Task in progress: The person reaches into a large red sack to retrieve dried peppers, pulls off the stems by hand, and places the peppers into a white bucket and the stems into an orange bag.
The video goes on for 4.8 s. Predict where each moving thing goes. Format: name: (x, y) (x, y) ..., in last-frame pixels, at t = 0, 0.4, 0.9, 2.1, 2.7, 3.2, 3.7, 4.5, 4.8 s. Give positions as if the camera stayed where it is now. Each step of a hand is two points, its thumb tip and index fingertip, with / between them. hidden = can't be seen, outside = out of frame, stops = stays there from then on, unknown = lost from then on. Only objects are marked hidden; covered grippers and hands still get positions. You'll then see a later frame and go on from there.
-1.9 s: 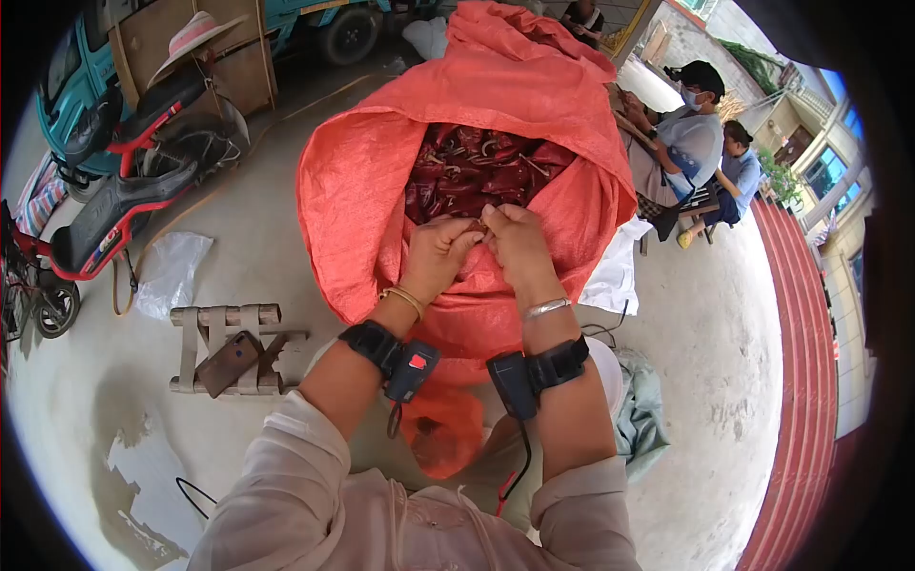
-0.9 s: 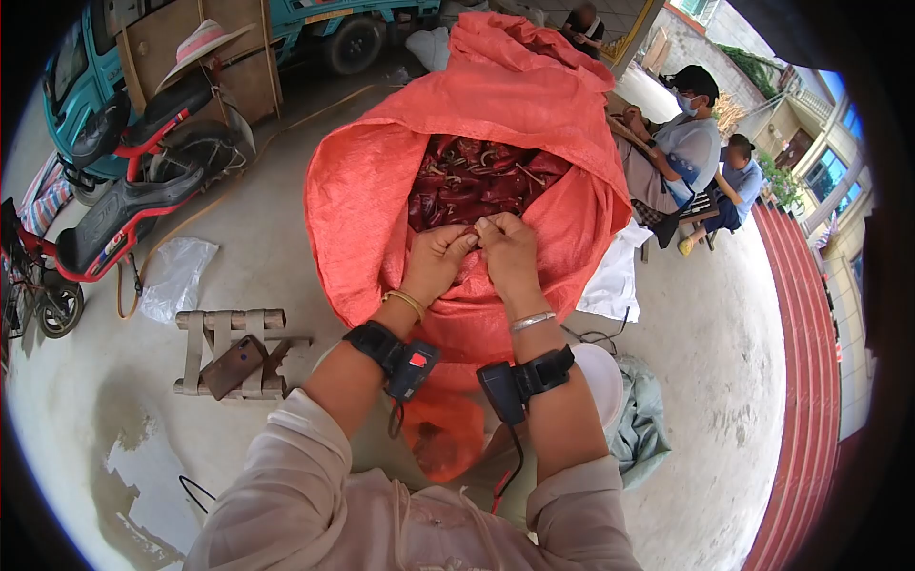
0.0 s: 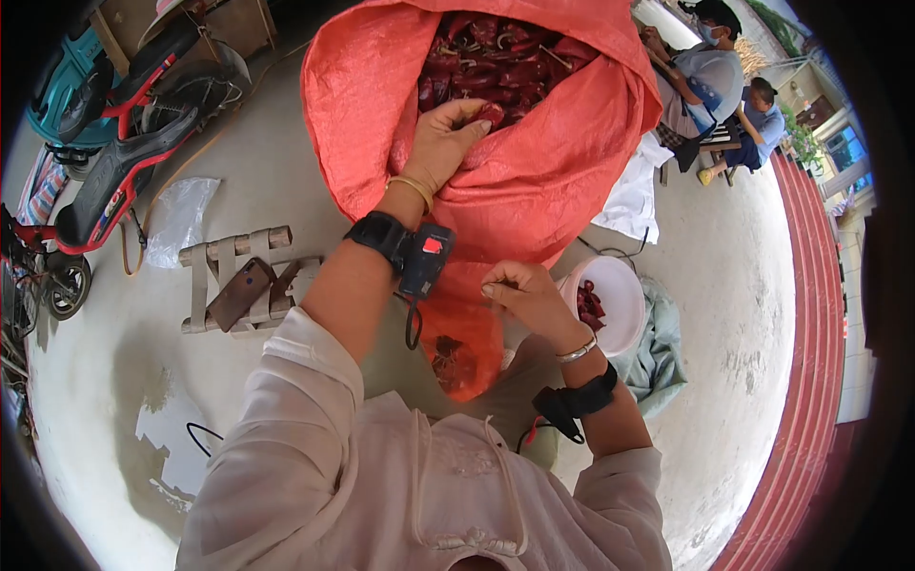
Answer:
dried red pepper: (486, 116) (486, 116) (523, 148) hidden hidden hidden hidden hidden hidden
left hand: (487, 126)/(489, 107) (487, 125)/(489, 106) (519, 161)/(525, 143) (477, 108)/(477, 98) (495, 117)/(497, 88) (501, 123)/(497, 107) (498, 121)/(494, 107) (500, 126)/(489, 119) (499, 128)/(487, 128)
right hand: (489, 290)/(487, 292) (492, 287)/(490, 279) (521, 166)/(529, 141) (581, 163)/(581, 152) (520, 102)/(513, 103) (505, 102)/(509, 104) (510, 94)/(505, 109) stops

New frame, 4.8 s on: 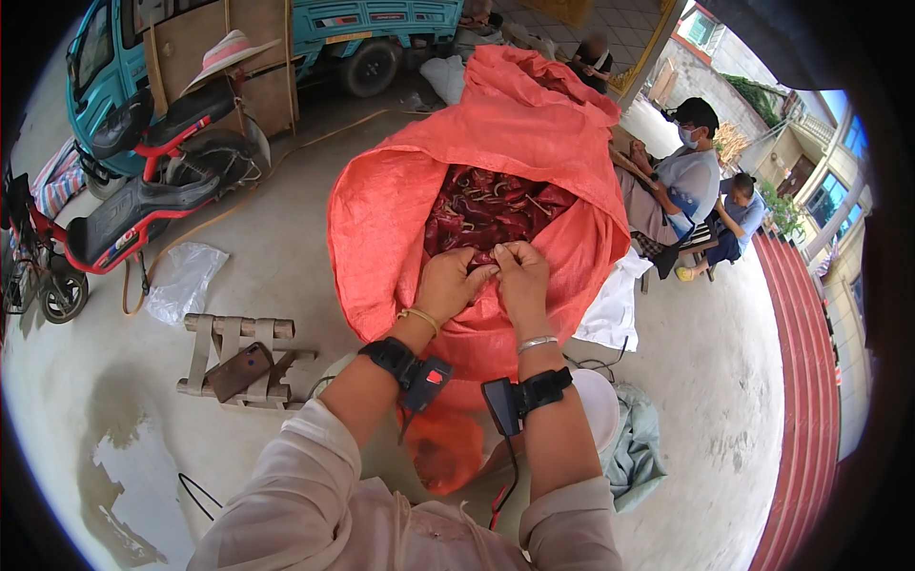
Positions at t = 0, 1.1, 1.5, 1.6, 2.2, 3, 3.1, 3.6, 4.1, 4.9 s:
dried red pepper: (483, 261) (476, 260) (467, 253) (471, 251) (611, 344) hidden hidden hidden hidden hidden
dried red pepper: hidden hidden hidden hidden hidden (502, 242) (498, 239) (495, 246) (498, 249) (485, 250)
left hand: (488, 269)/(479, 267) (483, 266)/(488, 255) (462, 260)/(476, 239) (467, 258)/(478, 240) (445, 215)/(459, 196) (496, 248)/(498, 237) (498, 248)/(494, 239) (498, 250)/(499, 245) (498, 251)/(498, 243) (491, 255)/(489, 242)
right hand: (498, 246)/(494, 254) (467, 376)/(471, 378) (457, 395)/(461, 386) (478, 339)/(483, 327) (623, 345)/(619, 343) (543, 256)/(547, 242) (525, 246)/(526, 235) (507, 243)/(508, 244) (507, 235)/(507, 250) (587, 306)/(585, 301)

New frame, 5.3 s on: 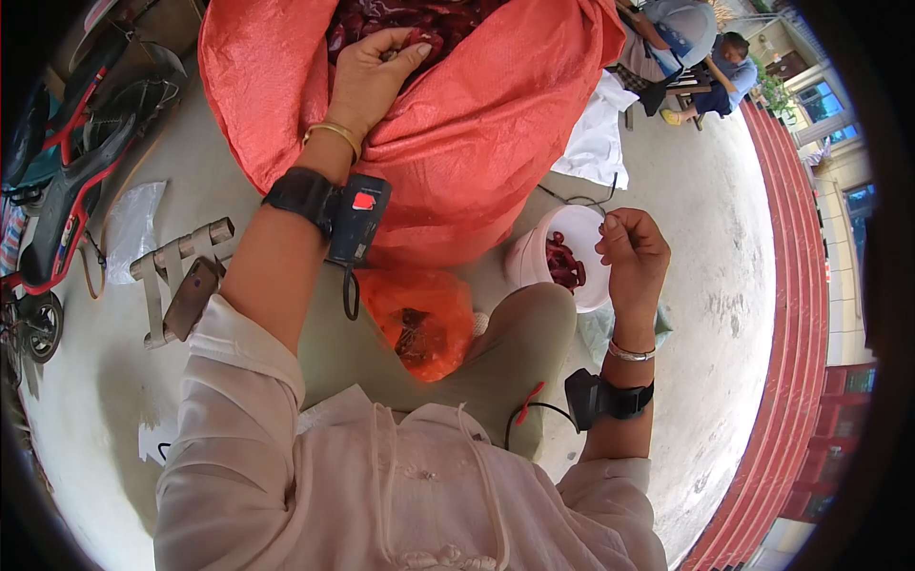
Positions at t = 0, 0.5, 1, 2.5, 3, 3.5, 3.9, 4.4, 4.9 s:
left hand: (427, 49)/(426, 36) (411, 48)/(416, 34) (403, 49)/(401, 38) (421, 68)/(417, 36) (407, 77)/(417, 40) (423, 71)/(426, 43) (414, 64)/(421, 59) (422, 71)/(426, 65) (418, 64)/(415, 47)
right hand: (607, 218)/(607, 220) (432, 293)/(439, 284) (466, 253)/(473, 236) (623, 149)/(618, 140) (440, 60)/(445, 48) (426, 47)/(424, 41) (422, 41)/(430, 54) (462, 16)/(454, 26) (421, 291)/(419, 285)

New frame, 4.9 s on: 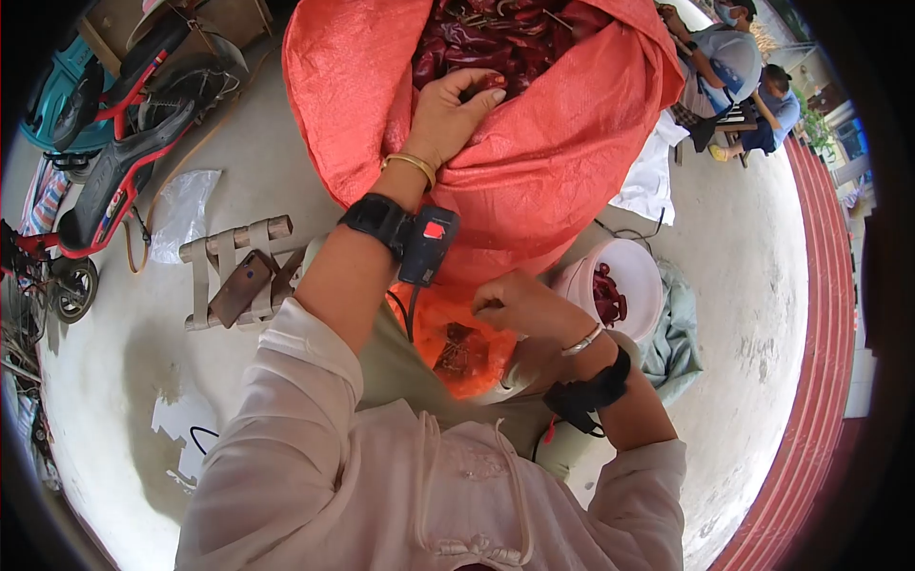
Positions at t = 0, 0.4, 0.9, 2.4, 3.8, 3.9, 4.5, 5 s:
large red woven sack: (483, 107) (483, 107) (483, 107) (532, 45) (496, 69) (499, 63) (493, 56) (493, 56)
dried red pepper: (489, 84) (470, 83) (593, 126) hidden hidden hidden hidden hidden
long dried red pepper: hidden hidden hidden hidden (562, 38) (562, 38) (586, 61) (553, 57)
pale green pepper stem: hidden hidden hidden hidden hidden hidden (611, 14) (583, 52)
left hand: (500, 95)/(497, 78) (463, 73)/(484, 64) (459, 73)/(474, 77) outside (513, 122)/(540, 96) (518, 97)/(548, 67) (556, 90)/(557, 35) (558, 72)/(560, 36)
right hand: (483, 310)/(481, 304) (531, 126)/(532, 108) (609, 133)/(606, 127) (539, 127)/(553, 131) (603, 147)/(608, 129) (632, 108)/(632, 104) (609, 64)/(618, 62) (585, 59)/(585, 41)

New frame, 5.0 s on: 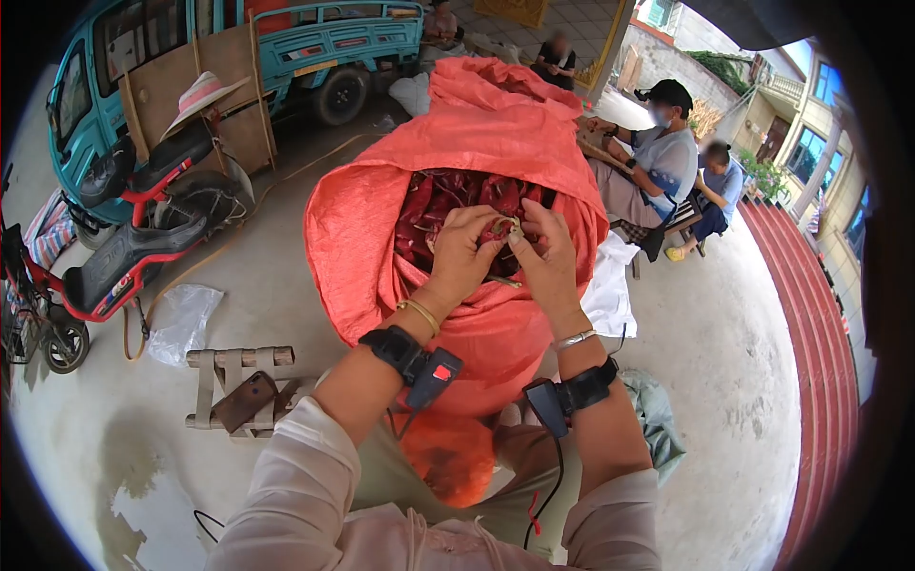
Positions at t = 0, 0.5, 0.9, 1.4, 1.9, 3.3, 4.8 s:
long dried red pepper: (496, 233) (496, 248) (487, 254) (492, 264) (493, 264) (477, 260) (634, 303)
left hand: (499, 243)/(500, 217) (503, 251)/(514, 243) (495, 249)/(501, 255) (492, 264)/(484, 265) (496, 267)/(495, 266) (493, 267)/(492, 257) (466, 285)/(471, 273)
right hand: (514, 233)/(515, 219) (504, 230)/(498, 226) (496, 236)/(499, 237) (498, 234)/(494, 247) (507, 235)/(502, 245) (454, 467)/(455, 459) (650, 312)/(645, 323)

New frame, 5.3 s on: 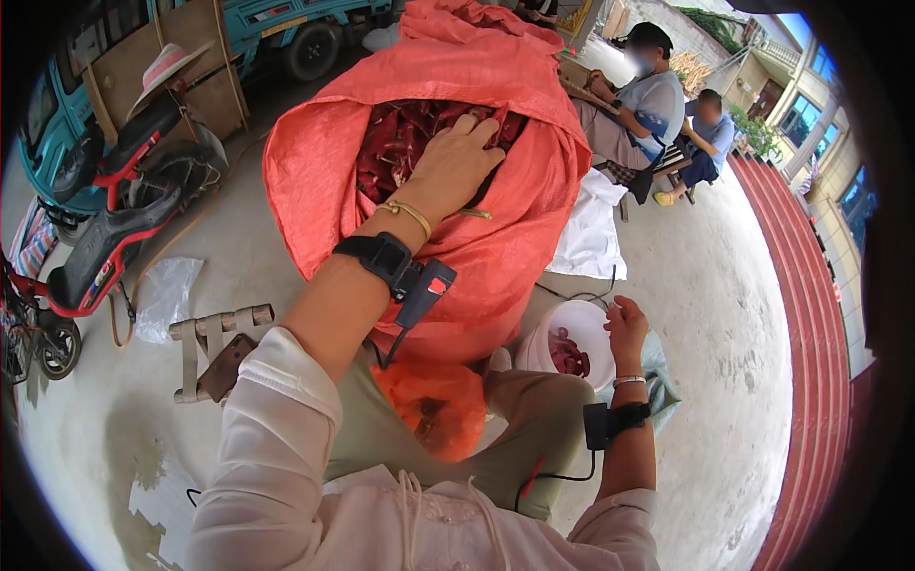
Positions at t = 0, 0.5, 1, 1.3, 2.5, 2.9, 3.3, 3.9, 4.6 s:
dried red pepper: (496, 131) (477, 142) (453, 177) (453, 184) (446, 199) stops
left hand: (478, 166)/(498, 155) (487, 154)/(486, 131) (457, 182)/(462, 162) (449, 183)/(459, 171) (448, 204)/(442, 191) (445, 207)/(440, 192) (447, 209)/(442, 196) (445, 205)/(441, 192) (444, 204)/(445, 186)
right hand: (612, 307)/(613, 301) (516, 167)/(526, 131) (471, 166)/(465, 161) (467, 172)/(460, 168) (457, 196)/(457, 193) (460, 198)/(455, 198) (457, 202)/(459, 196) (457, 189)/(454, 194) (462, 198)/(457, 195)

